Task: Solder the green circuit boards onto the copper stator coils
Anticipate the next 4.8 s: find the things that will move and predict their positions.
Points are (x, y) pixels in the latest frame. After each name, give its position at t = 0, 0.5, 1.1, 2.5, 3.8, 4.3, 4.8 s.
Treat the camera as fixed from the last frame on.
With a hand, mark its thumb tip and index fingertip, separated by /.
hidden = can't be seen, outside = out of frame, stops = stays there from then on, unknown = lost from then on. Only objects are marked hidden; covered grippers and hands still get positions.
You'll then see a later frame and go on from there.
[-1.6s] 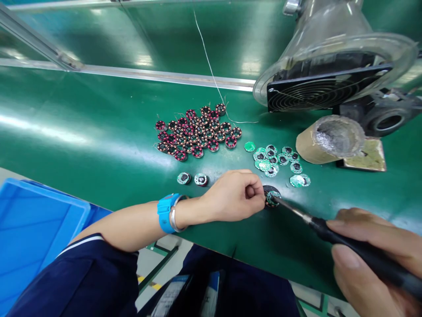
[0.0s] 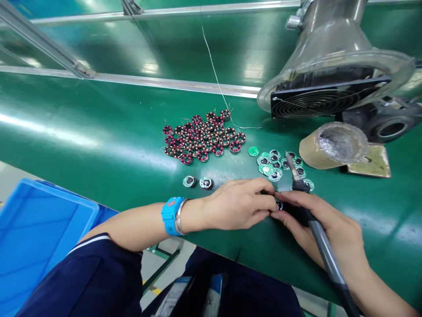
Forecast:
soldering iron: (318, 232) (314, 228) (313, 230) (318, 234) (351, 242) (400, 239) outside
green circuit board: (279, 205) (251, 196) hidden (209, 181) stops
copper stator coil: (273, 206) hidden hidden hidden (209, 185) stops
copper stator coil: (235, 146) (235, 146) (235, 147) (278, 201) hidden (283, 201) (283, 201)
green circuit board: hidden hidden hidden hidden (293, 206) (329, 196) (350, 191)
left hand: (269, 210)/(272, 209) (248, 201)/(244, 200) (240, 166)/(234, 144) (271, 200)/(268, 201) (285, 205)/(282, 201) (300, 251)/(284, 238) (289, 274)/(301, 237)
right hand: (281, 211)/(283, 195) (283, 219)/(286, 198) (284, 219)/(284, 200) (292, 211)/(291, 198) (302, 204)/(310, 201) (316, 204)/(332, 196) (343, 200)/(360, 182)

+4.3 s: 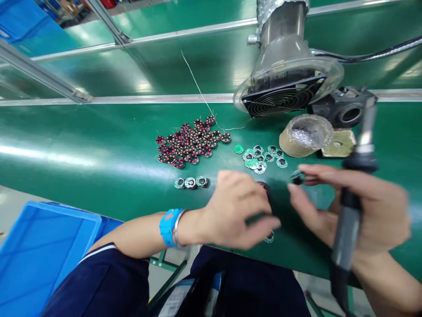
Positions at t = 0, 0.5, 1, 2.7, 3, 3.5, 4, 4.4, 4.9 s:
soldering iron: (351, 203) (370, 201) (310, 207) (290, 220) (297, 222) (312, 227) (317, 227) (320, 213) (290, 208)
copper stator coil: (263, 188) (263, 188) (260, 190) (255, 189) stops
green circuit board: (297, 177) (315, 171) (279, 188) (258, 189) (261, 191) (262, 191) (262, 191) (261, 192) (258, 192)
black round fixture: hidden (261, 193) (259, 193) (253, 184) stops
left hand: (281, 229)/(269, 221) (280, 257)/(289, 222) (253, 200)/(257, 179) (249, 189)/(250, 191) (248, 188)/(252, 191) (249, 189)/(252, 191) (250, 189)/(253, 191) (249, 189)/(252, 191) (253, 193)/(253, 194)
right hand: (290, 187)/(300, 177) (312, 179)/(322, 162) (285, 196)/(279, 181) (275, 203)/(261, 190) unknown

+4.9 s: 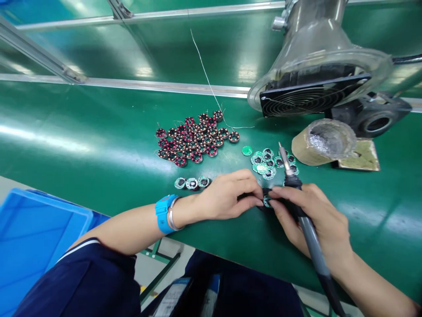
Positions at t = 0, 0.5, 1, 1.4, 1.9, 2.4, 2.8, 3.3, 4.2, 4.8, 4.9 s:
soldering iron: (306, 225) (305, 229) (303, 234) (344, 240) (338, 242) (343, 241) (315, 230) (307, 229) (300, 233) (343, 240) (342, 241)
left hand: (262, 202)/(261, 202) (264, 202)/(262, 203) (256, 200)/(259, 201) (257, 199)/(258, 201) (256, 198)/(258, 200) (257, 198)/(258, 201) (255, 202)/(260, 198) (266, 204)/(272, 195) (259, 202)/(258, 203) stops
right hand: (278, 202)/(275, 191) (277, 202)/(273, 194) (280, 209)/(272, 200) (331, 233)/(318, 214) (319, 235)/(305, 223) (333, 232)/(323, 219) (281, 207)/(281, 198) (277, 204)/(275, 195) (277, 205)/(266, 198) (325, 233)/(314, 215) (323, 231)/(314, 219)

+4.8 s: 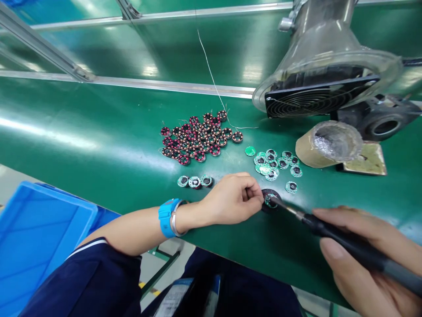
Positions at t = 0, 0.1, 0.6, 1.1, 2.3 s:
soldering iron: (346, 243) (345, 244) (345, 244) (339, 237) (312, 226)
left hand: (258, 201)/(259, 203) (258, 201)/(259, 203) (258, 200)/(259, 204) (258, 201)/(260, 203) (267, 205)/(268, 194)
right hand: (328, 235)/(317, 217) (326, 234)/(318, 221) (325, 234)/(316, 224) (300, 212)/(297, 198) (280, 208)/(281, 193)

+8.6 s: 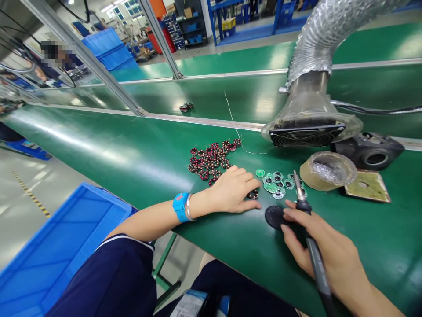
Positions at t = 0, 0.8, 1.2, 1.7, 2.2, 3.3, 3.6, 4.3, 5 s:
soldering iron: (313, 245) (315, 247) (316, 245) (302, 235) (312, 242) (319, 236) (324, 239) (324, 248) (310, 233)
green circuit board: hidden hidden hidden hidden hidden (294, 211) (293, 217) (294, 222) (275, 213)
copper stator coil: (253, 194) (280, 220) (281, 219) (285, 217) (288, 218) (278, 218) (278, 217) (278, 216) (274, 218)
left hand: (263, 209)/(257, 188) (283, 233)/(280, 216) (275, 218)/(274, 222) (276, 217)/(280, 230) (277, 223)/(280, 235) (267, 220)/(275, 211) (268, 221)/(275, 212) (273, 225)/(275, 229) (269, 212)/(270, 212)
right hand: (286, 227)/(285, 212) (295, 228)/(289, 212) (294, 227)/(291, 211) (287, 227)/(285, 210) (288, 227)/(285, 214) (302, 222)/(294, 212) (304, 230)/(295, 217) (308, 233)/(297, 225) (286, 223)/(278, 206)

